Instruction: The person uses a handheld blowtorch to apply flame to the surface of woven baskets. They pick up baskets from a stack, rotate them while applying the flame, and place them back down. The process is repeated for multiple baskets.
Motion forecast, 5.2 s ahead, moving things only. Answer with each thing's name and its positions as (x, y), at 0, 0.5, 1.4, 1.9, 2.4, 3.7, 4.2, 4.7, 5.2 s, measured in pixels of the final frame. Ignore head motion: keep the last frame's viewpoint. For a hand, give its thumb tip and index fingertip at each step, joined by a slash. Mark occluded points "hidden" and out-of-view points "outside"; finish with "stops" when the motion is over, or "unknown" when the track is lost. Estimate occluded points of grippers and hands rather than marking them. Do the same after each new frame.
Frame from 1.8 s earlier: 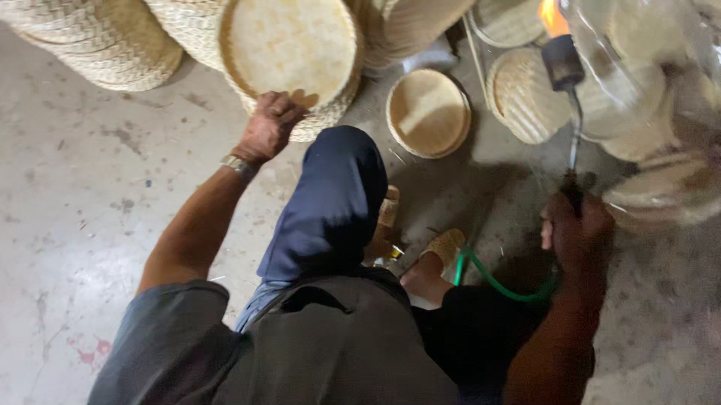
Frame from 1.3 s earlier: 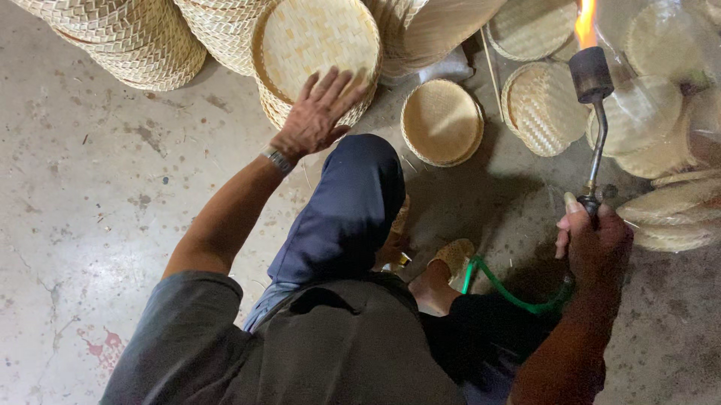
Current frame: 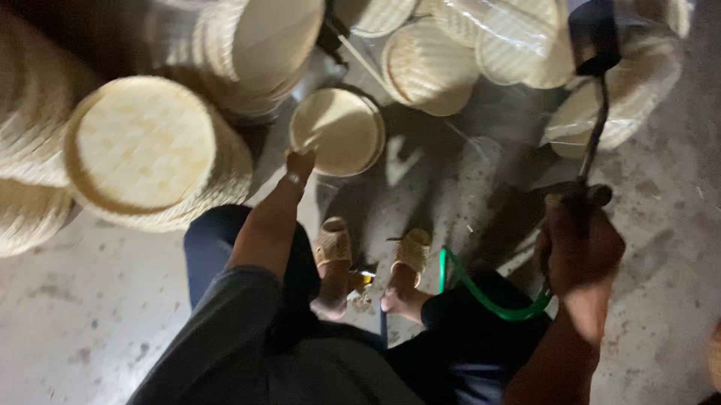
gas blowtorch with green hose: (589, 158) (533, 152) (444, 219) (469, 210) (479, 207) (464, 205) (501, 170) (504, 179) (405, 208)
round woven bamboo basket: (335, 132) (340, 120) (276, 61) (281, 74) (312, 97) (321, 102) (351, 134) (383, 221) (338, 129)
left hand: (319, 154)/(310, 147) (324, 142)/(318, 144) (245, 119)/(251, 115) (231, 121)/(241, 121) (246, 128)/(252, 136) (269, 146)/(279, 135) (309, 201)/(316, 191) (284, 191)/(289, 153) (265, 143)/(263, 131)
right hand: (557, 203)/(552, 228) (512, 209)/(522, 225) (440, 261)/(454, 270) (463, 257)/(466, 261) (474, 251)/(476, 260) (455, 251)/(460, 249) (452, 207)/(461, 213) (465, 229)/(474, 226) (420, 265)/(421, 261)

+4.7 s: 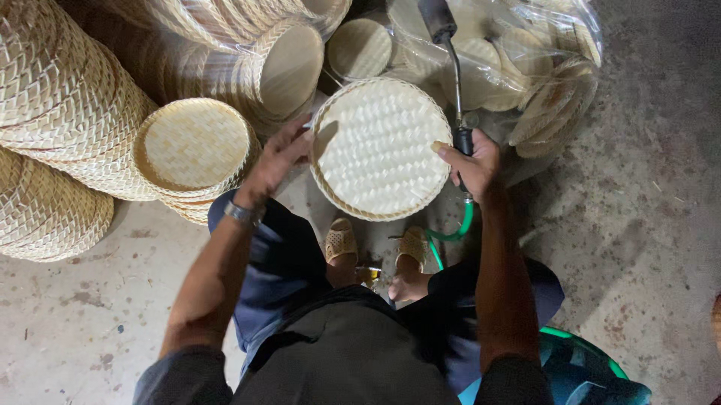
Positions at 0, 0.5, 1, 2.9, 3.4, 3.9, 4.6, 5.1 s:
gas blowtorch with green hose: (460, 107) (395, 138) (395, 163) (545, 105) (424, 152) (438, 139) (390, 92) (541, 108)
round woven bamboo basket: (381, 149) (344, 94) (293, 54) hidden (282, 38) (291, 34) (351, 53) (358, 59)
left hand: (308, 137)/(309, 118) (291, 115)/(289, 107) (245, 87)/(241, 82) unknown
right hand: (440, 150)/(446, 148) (411, 178)/(412, 181) (405, 194)/(412, 200) (523, 144)/(518, 165) (443, 188)/(447, 202) (442, 171)/(450, 192) (413, 132)/(414, 141) (527, 140)/(519, 156)

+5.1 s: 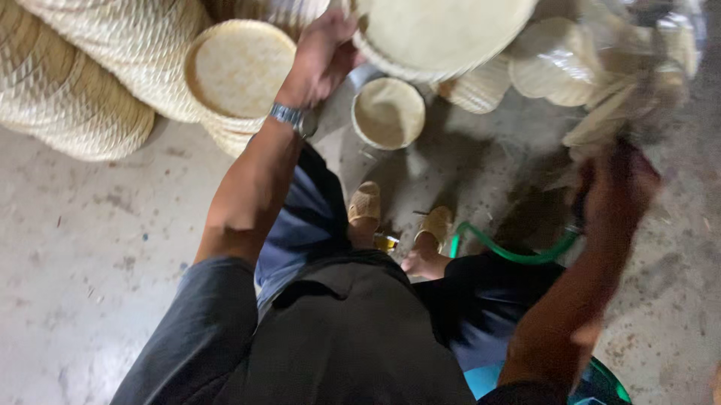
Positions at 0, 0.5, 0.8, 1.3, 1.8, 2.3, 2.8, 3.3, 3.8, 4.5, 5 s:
gas blowtorch with green hose: (633, 113) (658, 117) (659, 120) (637, 134) (477, 126) (447, 132) (471, 138) (497, 133) (499, 112) (543, 121) (508, 140)
round woven bamboo basket: (439, 23) (453, 16) (434, 7) (409, 32) (391, 51) (390, 25) (368, 3) outside (385, 18) (395, 38) (403, 19)
left hand: (351, 19)/(358, 14) outside outside (377, 47)/(365, 35) (352, 10)/(359, 19) (337, 16)/(351, 11) outside outside outside outside/(335, 3) (329, 18)/(346, 6)
right hand: (606, 145)/(590, 162) (616, 163)/(602, 184) (620, 160)/(602, 183) (607, 167)/(595, 183) (480, 167)/(478, 176) (449, 174)/(450, 182) (465, 181)/(467, 192) (507, 170)/(510, 193) (495, 157)/(494, 177) (539, 162)/(539, 187) (504, 177)/(502, 197)

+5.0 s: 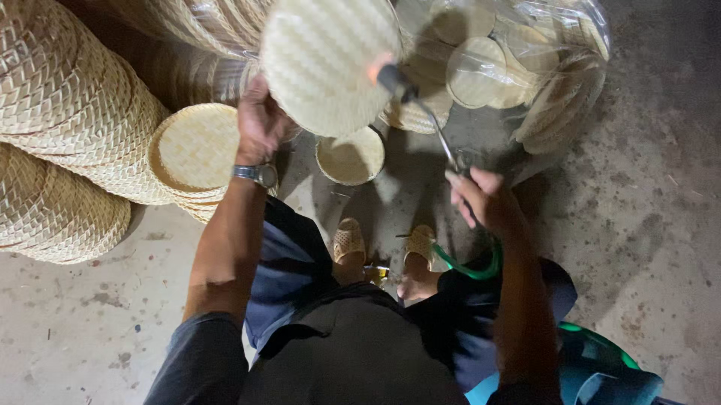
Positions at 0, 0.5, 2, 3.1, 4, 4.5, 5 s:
gas blowtorch with green hose: (445, 146) (439, 155) (488, 103) (452, 126) (428, 139) (442, 133) (448, 122)
round woven bamboo basket: (329, 62) (320, 51) (194, 148) (195, 141) stops
round woven bamboo basket: (349, 155) (349, 155) (349, 155) (360, 150) (312, 43) (318, 50) (329, 67)
left hand: (262, 74)/(276, 61) (257, 63)/(270, 45) (273, 150)/(267, 123) (355, 179)/(350, 181) (287, 98)/(288, 102) (279, 96)/(276, 104) (287, 102)/(283, 109)
right hand: (450, 180)/(454, 198) (446, 187)/(455, 203) (482, 132)/(486, 156) (453, 155)/(461, 166) (431, 171)/(438, 179) (444, 165)/(453, 180) (449, 156)/(455, 172)

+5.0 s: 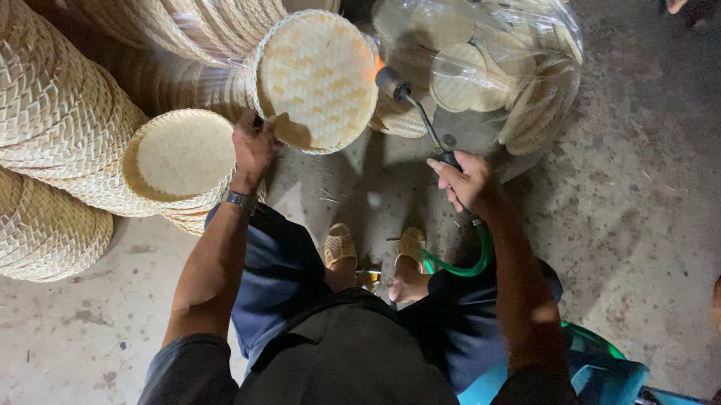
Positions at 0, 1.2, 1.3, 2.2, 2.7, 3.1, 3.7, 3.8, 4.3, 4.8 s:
gas blowtorch with green hose: (433, 133) (396, 132) (396, 135) (410, 138) (397, 163) (424, 121) (439, 106) (433, 109) (399, 170) (391, 183)
round woven bamboo basket: (314, 82) (340, 97) (337, 93) (313, 80) (318, 77) (325, 96) (373, 169) (371, 176) (342, 138) (294, 78)
left hand: (274, 117)/(271, 123) (301, 124)/(298, 127) (299, 123)/(298, 126) (290, 136)/(294, 138) (295, 137)/(296, 137) (311, 160)/(313, 157) (312, 152)/(296, 123) (315, 152)/(315, 129) (293, 143)/(294, 143) (251, 110)/(250, 108)
right hand: (435, 165)/(441, 180) (405, 166)/(407, 171) (402, 173)/(404, 178) (404, 179)/(409, 184) (401, 195)/(408, 199) (407, 161)/(417, 171) (424, 153)/(436, 147) (422, 155)/(434, 147) (414, 197)/(419, 205) (403, 213)/(406, 216)

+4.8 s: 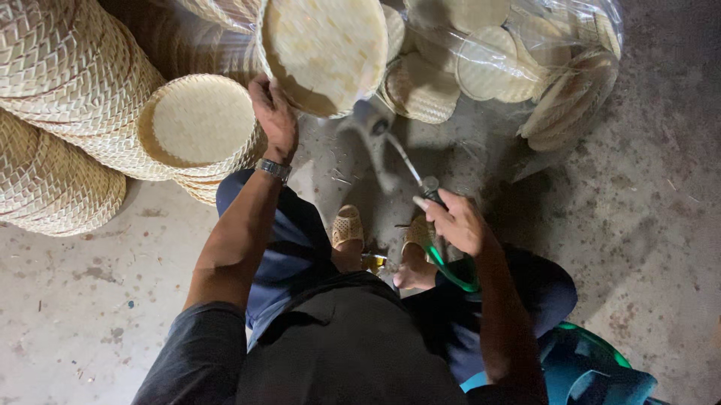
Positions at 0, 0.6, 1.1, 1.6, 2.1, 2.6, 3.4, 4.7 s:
gas blowtorch with green hose: (412, 169) (439, 130) (447, 135) (442, 94) (426, 130) (403, 115) (466, 111) (433, 121)
round woven bamboo basket: (323, 48) (312, 43) (318, 45) (340, 58) (350, 58) (355, 79) (349, 156) (325, 73)
left hand: (273, 79)/(272, 77) (260, 79)/(259, 72) (258, 76)/(260, 70) (275, 78)/(277, 70) (286, 86)/(291, 48) (296, 94)/(305, 65) (351, 168)/(344, 136) (262, 74)/(278, 66)
right hand: (422, 201)/(423, 203) (437, 163)/(441, 177) (448, 164)/(455, 183) (443, 131)/(447, 151) (431, 163)/(434, 171) (425, 154)/(426, 159) (462, 146)/(462, 160) (427, 163)/(431, 177)

